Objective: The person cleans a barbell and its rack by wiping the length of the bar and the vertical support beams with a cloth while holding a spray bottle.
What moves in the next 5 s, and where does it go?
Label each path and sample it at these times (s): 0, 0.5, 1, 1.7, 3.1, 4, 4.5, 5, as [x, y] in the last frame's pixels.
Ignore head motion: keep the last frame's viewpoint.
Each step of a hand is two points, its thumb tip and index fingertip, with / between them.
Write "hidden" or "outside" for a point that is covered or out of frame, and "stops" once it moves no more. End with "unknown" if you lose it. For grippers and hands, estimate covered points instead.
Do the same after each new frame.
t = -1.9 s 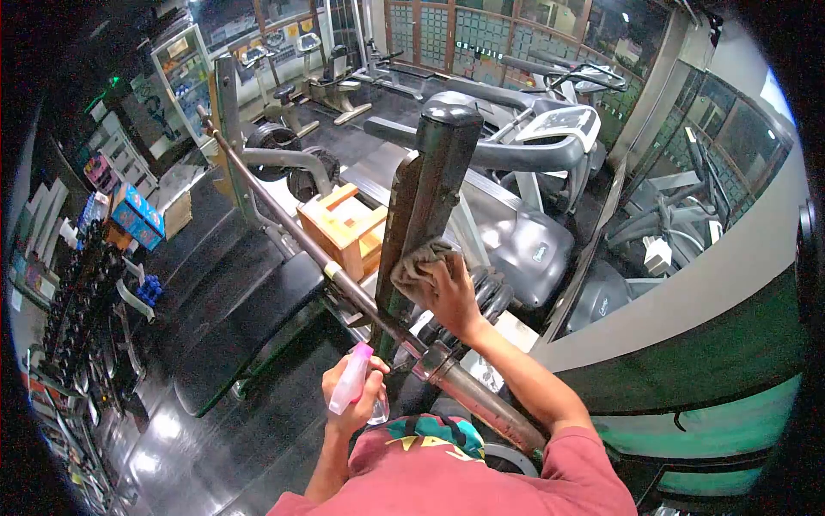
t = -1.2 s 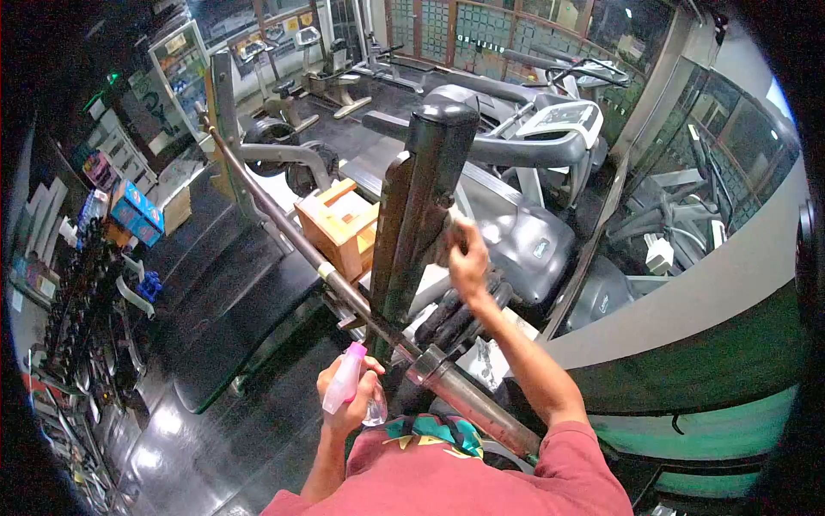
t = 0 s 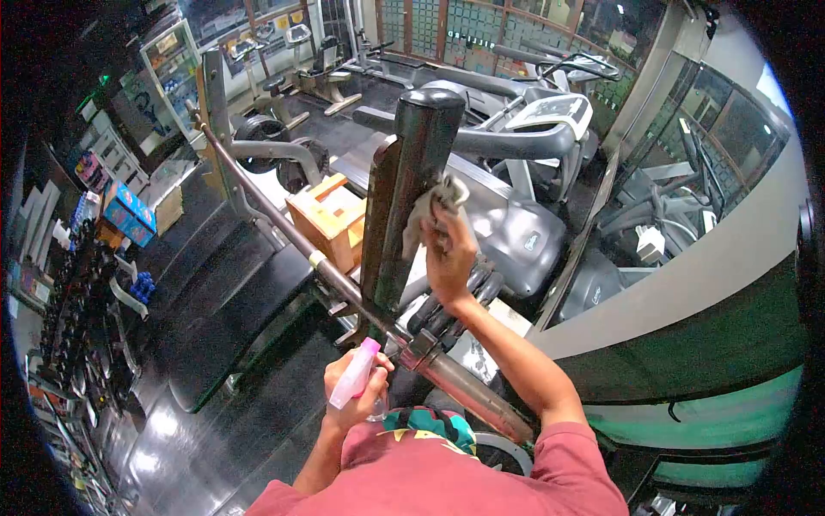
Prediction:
grey-green cleaning cloth: [434, 209] [472, 112] [444, 187] [432, 219] [397, 254] [380, 144] [342, 284] [406, 75]
clear spray bottle with pink nozzle: [360, 379] [373, 379] [358, 375] [354, 377] [330, 391] [337, 400] [333, 402] [336, 383]
left hand: [381, 366]/[380, 358] [399, 370]/[399, 361] [381, 366]/[381, 357] [373, 369]/[374, 359] [354, 386]/[352, 381] [358, 394]/[356, 390] [353, 395]/[351, 389] [357, 378]/[356, 372]
right hand: [427, 229]/[429, 211] [454, 151]/[452, 121] [442, 163]/[428, 145] [422, 237]/[429, 210] [407, 287]/[380, 282] [386, 203]/[362, 191] [356, 302]/[332, 291] [409, 102]/[386, 90]

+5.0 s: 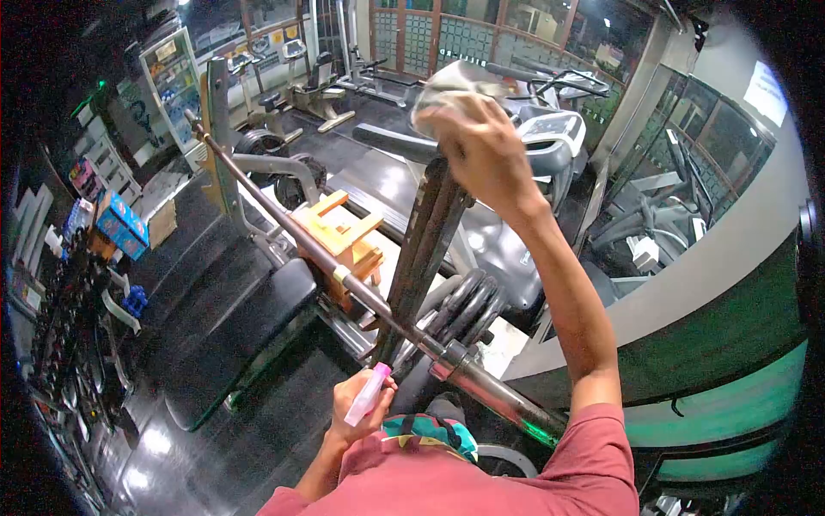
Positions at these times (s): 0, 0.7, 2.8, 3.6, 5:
grey-green cleaning cloth: [456, 98] [477, 225] [477, 176] [479, 192] [488, 226]
clear spray bottle with pink nozzle: [369, 397] [356, 368] [355, 414] [360, 413] [370, 404]
left hand: [390, 391]/[390, 385] [376, 356]/[375, 346] [376, 404]/[374, 396] [382, 405]/[380, 396] [392, 397]/[390, 390]
right hand: [456, 123]/[438, 110] [474, 174]/[462, 166] [496, 167]/[513, 139] [482, 175]/[477, 160] [492, 219]/[497, 201]

